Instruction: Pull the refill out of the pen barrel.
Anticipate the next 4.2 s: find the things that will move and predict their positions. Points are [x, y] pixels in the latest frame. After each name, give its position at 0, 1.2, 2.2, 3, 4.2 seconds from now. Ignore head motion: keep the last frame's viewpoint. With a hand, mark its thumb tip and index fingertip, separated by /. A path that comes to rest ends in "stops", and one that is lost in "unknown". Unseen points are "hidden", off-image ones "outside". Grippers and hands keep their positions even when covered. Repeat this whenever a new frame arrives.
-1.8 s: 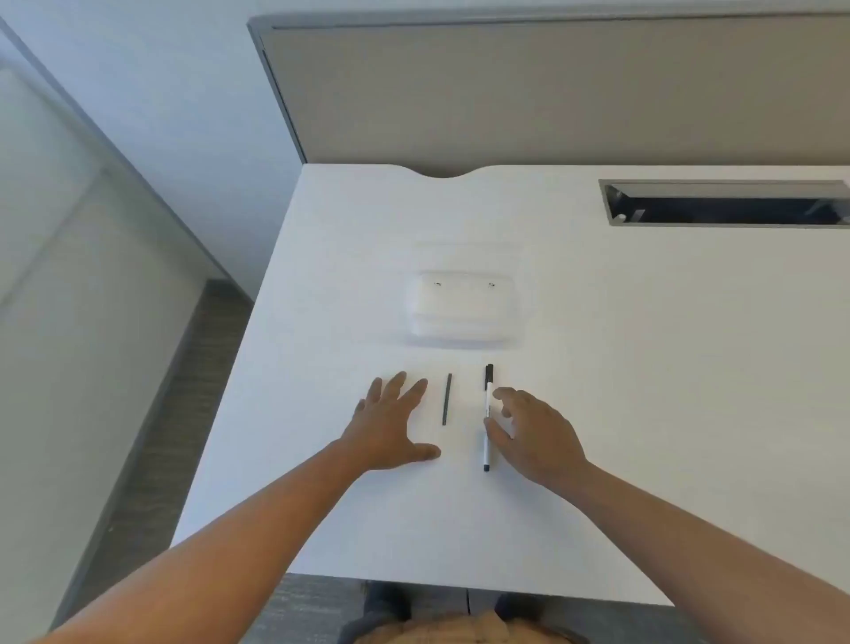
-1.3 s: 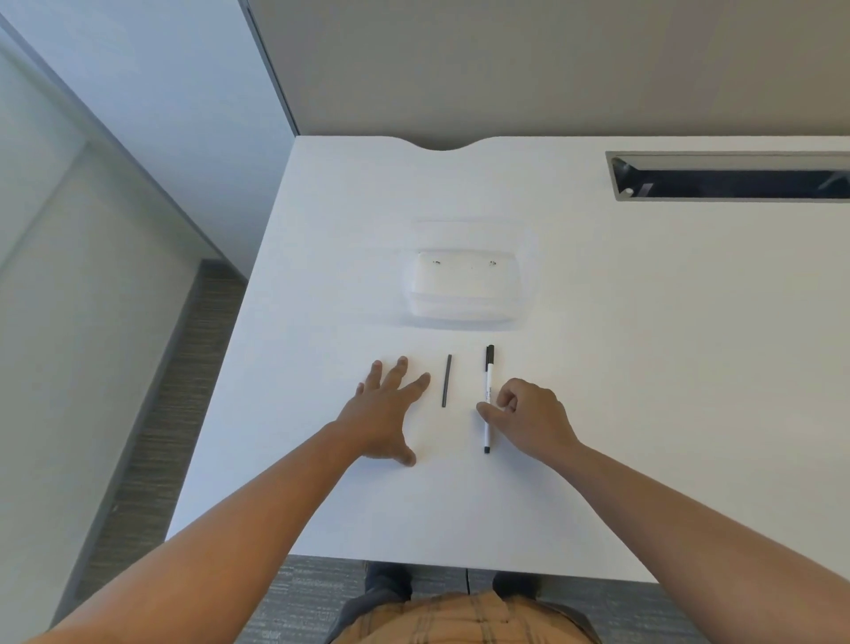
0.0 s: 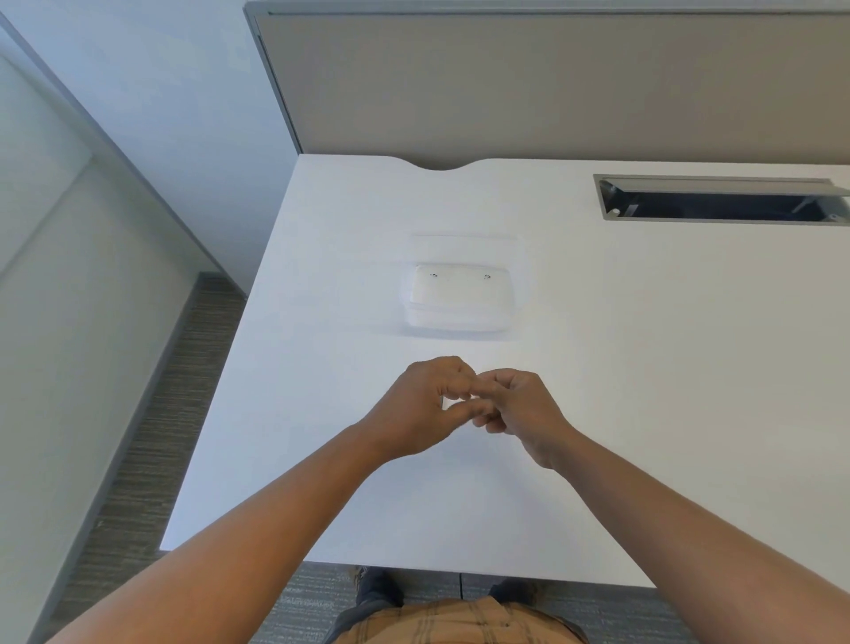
white pen barrel with black cap: hidden [495, 400] [504, 419] [504, 425] [453, 384]
left hand: [484, 406]/[496, 399] [434, 386]/[445, 385] [453, 409]/[433, 422] [455, 414]/[425, 430] [457, 382]/[469, 396]
right hand: [471, 385]/[469, 400] [460, 389]/[458, 403] [462, 408]/[478, 430] [472, 425]/[476, 440] [470, 360]/[471, 396]

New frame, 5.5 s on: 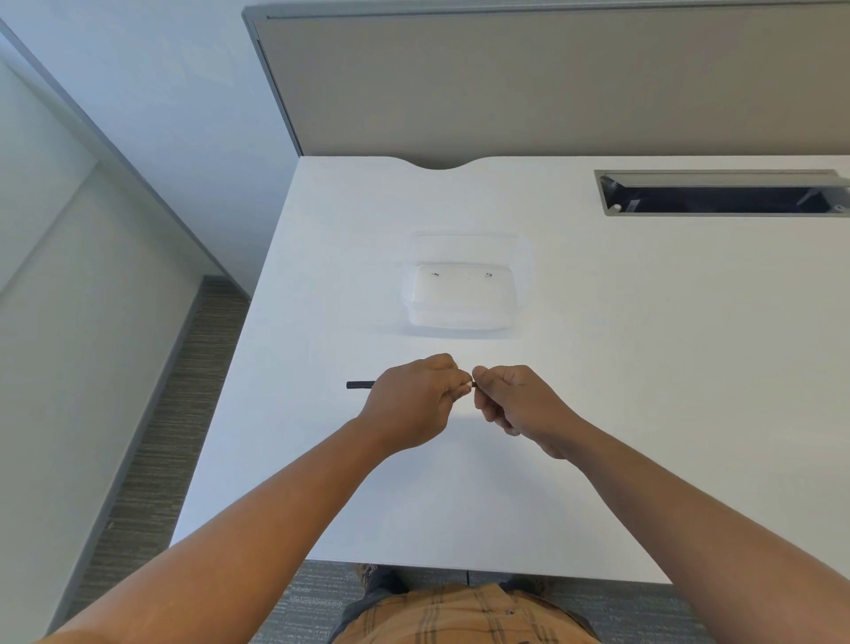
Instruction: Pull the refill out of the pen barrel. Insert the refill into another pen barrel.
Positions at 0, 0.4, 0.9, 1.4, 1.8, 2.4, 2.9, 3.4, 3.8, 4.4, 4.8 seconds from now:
white pen barrel with black cap: [412, 385] [413, 382] [414, 384] [411, 378] [410, 377] [412, 383] [396, 388] [392, 400] [393, 400] [426, 381] [450, 394]
short black pen end cap: [475, 385] hidden hidden hidden hidden [479, 389] [511, 385] [509, 391] [504, 395] hidden hidden
left hand: [462, 381]/[465, 390] [465, 378]/[469, 385] [468, 384]/[470, 393] [465, 377]/[472, 381] [465, 377]/[470, 384] [462, 384]/[466, 392] [444, 382]/[451, 390] [440, 389]/[447, 400] [442, 387]/[447, 402] [438, 370]/[459, 370] [437, 371]/[444, 370]
right hand: [475, 372]/[477, 406] [478, 378]/[478, 400] [479, 375]/[485, 410] [478, 377]/[481, 390] [476, 380]/[481, 393] [488, 389]/[486, 395] [517, 389]/[513, 395] [510, 393]/[519, 403] [504, 394]/[520, 403] [498, 382]/[502, 379] [454, 411]/[455, 383]

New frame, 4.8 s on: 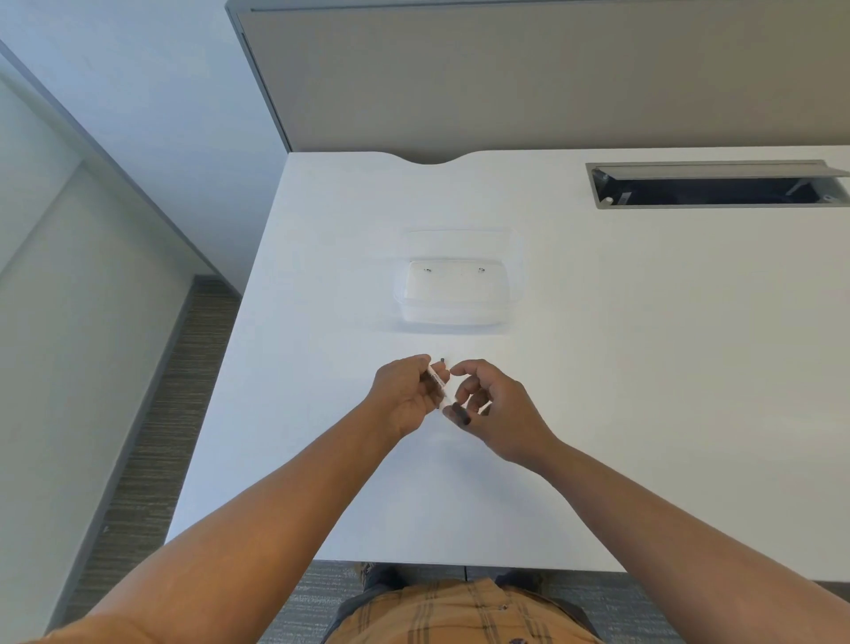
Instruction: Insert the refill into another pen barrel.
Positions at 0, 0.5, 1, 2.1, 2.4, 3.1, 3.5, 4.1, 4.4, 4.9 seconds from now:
white pen barrel with black cap: [444, 390] [463, 361] [467, 368] [474, 361] [483, 339] [470, 349] [469, 351] [444, 336] [427, 332] [422, 335]
left hand: [430, 367]/[437, 366] [454, 380]/[465, 384] [444, 383]/[458, 385] [425, 424]/[417, 357] [425, 423]/[417, 356] [442, 394]/[431, 354] [461, 375]/[471, 374] [450, 363]/[453, 361] [453, 366]/[450, 364] [451, 366]/[430, 380]
right hand: [448, 407]/[449, 379] [459, 365]/[460, 369] [461, 367]/[462, 375] [470, 369]/[477, 373] [470, 350]/[470, 359] [464, 355]/[469, 361] [466, 358]/[469, 361] [476, 373]/[463, 357] [458, 379]/[455, 371] [458, 371]/[466, 386]

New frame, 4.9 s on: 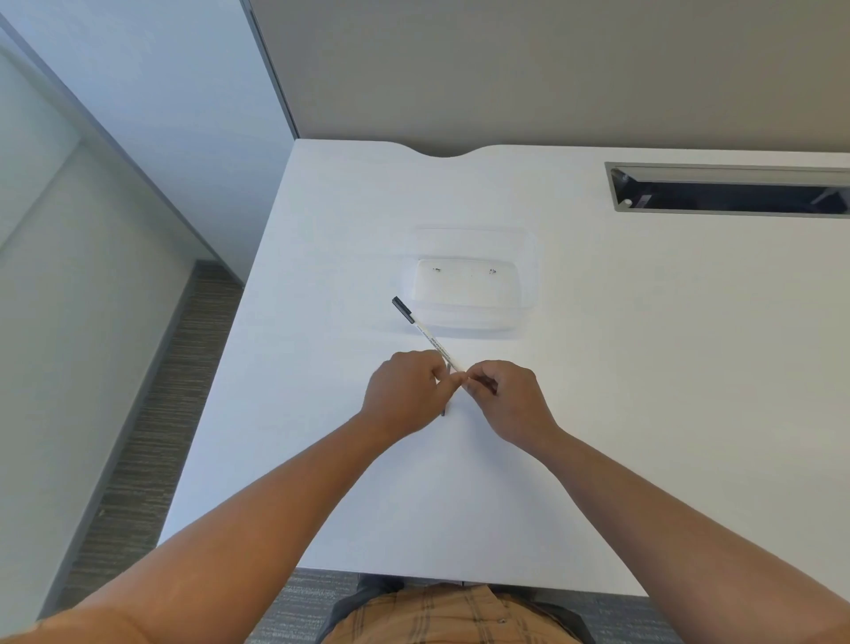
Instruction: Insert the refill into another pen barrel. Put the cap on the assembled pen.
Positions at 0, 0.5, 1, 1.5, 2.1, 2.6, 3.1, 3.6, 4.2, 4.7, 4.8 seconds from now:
white pen barrel with black cap: [430, 340] [413, 356] [404, 360] [398, 365] [387, 376] [395, 363] [396, 365] [395, 373] [385, 415] [398, 421] [403, 415]
thin dark pen refill: [481, 381] [478, 387] [477, 384] [478, 386] [478, 300] [464, 298] hidden hidden [464, 326] stops
thin dark pen refill: [445, 396] [445, 396] [445, 396] [445, 396] [445, 396] [445, 396] [445, 396] [445, 396] [446, 389] [457, 400] [459, 383]
left hand: [460, 374]/[438, 388] [426, 374]/[447, 375] [428, 369]/[445, 368] [424, 371]/[438, 371] [416, 365]/[421, 373] [411, 365]/[421, 367] [406, 366]/[424, 366] [409, 364]/[421, 373] [401, 390]/[414, 387] [413, 393]/[419, 387] [416, 390]/[422, 384]
right hand: [467, 379]/[474, 395] [470, 385]/[468, 390] [465, 385]/[464, 385] [474, 387]/[468, 392] [491, 300]/[474, 304] [478, 295]/[464, 298] [470, 290]/[458, 288] [455, 304]/[448, 300] [438, 386]/[458, 399] [457, 404]/[466, 410] [460, 390]/[467, 396]

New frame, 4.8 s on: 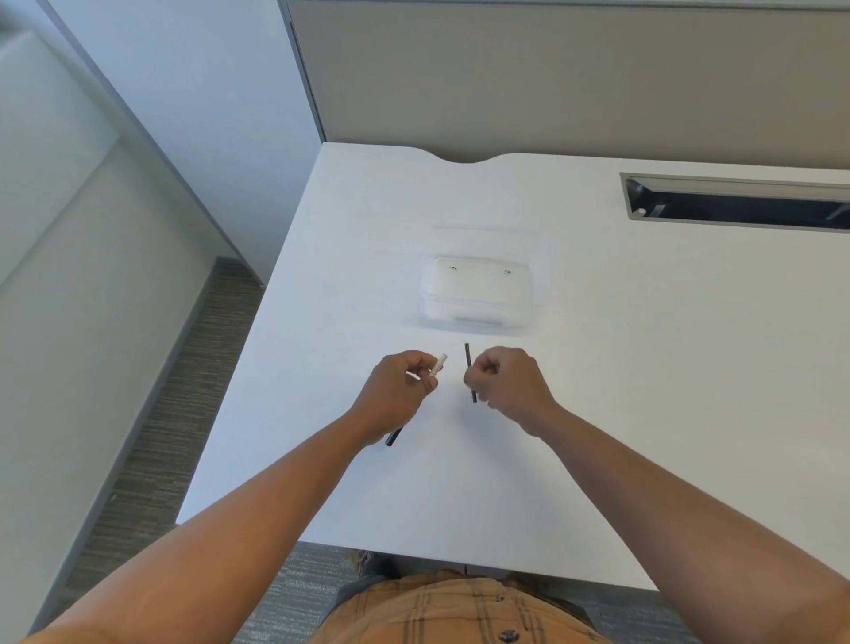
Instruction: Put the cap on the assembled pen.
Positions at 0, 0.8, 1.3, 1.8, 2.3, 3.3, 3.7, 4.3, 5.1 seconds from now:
white pen barrel with black cap: [417, 400] [431, 369] [432, 364] [433, 362] [430, 362] [431, 361] [432, 356] stops
short black pen end cap: [514, 392] [514, 392] [514, 392] [514, 392] [514, 392] [503, 357] [497, 336] [495, 341] [502, 354]
thin dark pen refill: [471, 373] [502, 318] [497, 319] [469, 331] hidden hidden hidden hidden hidden
left hand: [431, 377]/[437, 372] [451, 354]/[464, 345] [453, 352]/[467, 341] [455, 348]/[467, 337] [453, 349]/[466, 342] [452, 348]/[467, 338] [449, 342]/[469, 328] [445, 349]/[475, 332] [461, 357]/[484, 350]
right hand: [473, 379]/[479, 385] [498, 322]/[509, 319] [490, 325]/[502, 323] [486, 342]/[482, 321] [523, 370]/[517, 363] [511, 372]/[520, 376] [510, 350]/[510, 349] [512, 351]/[508, 350] [504, 360]/[501, 355]

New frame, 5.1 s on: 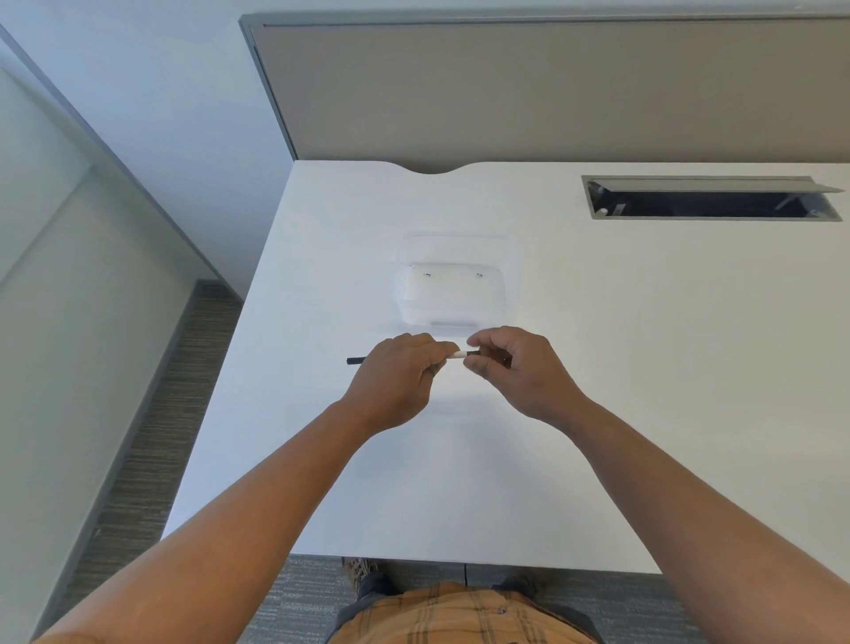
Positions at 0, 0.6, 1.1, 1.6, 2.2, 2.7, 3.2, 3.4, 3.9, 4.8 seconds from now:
white pen barrel with black cap: [406, 357] [406, 355] [414, 354] [415, 355] [414, 359] [418, 360] [422, 357] [423, 357] [423, 355] [428, 350]
left hand: [433, 358]/[456, 350] [447, 351]/[457, 357] [458, 350]/[453, 366] [459, 346]/[465, 359] [460, 351]/[465, 364] [462, 351]/[471, 365] [468, 351]/[474, 368] [469, 354]/[473, 370] [463, 350]/[468, 368] [472, 343]/[475, 360]
right hand: [475, 358]/[472, 354] [477, 355]/[474, 356] [481, 345]/[480, 368] [484, 351]/[478, 361] [484, 354]/[479, 363] [483, 353]/[483, 369] [489, 345]/[491, 372] [487, 347]/[493, 377] [486, 340]/[490, 365] [494, 338]/[494, 363]

